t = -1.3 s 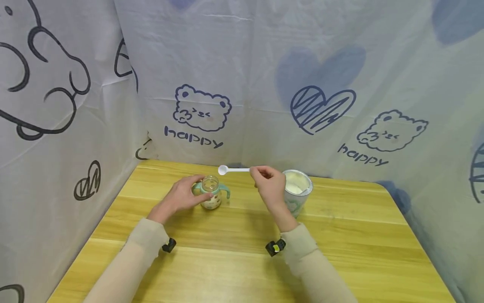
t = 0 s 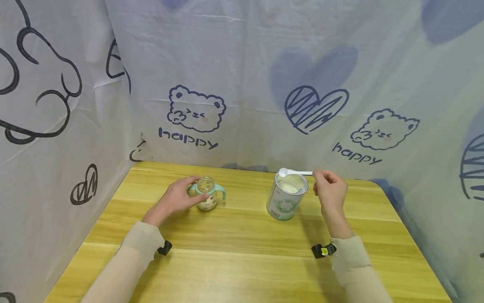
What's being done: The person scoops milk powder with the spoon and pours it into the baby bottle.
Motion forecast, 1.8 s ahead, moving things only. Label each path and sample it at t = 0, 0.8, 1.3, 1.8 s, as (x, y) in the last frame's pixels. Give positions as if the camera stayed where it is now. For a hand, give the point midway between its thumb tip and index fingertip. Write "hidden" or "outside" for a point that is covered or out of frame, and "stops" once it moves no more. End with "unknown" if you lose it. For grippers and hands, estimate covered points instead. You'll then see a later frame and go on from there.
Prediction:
white plastic measuring spoon: (293, 173) (295, 185) stops
right hand: (309, 173) (310, 181) (304, 182) (303, 181)

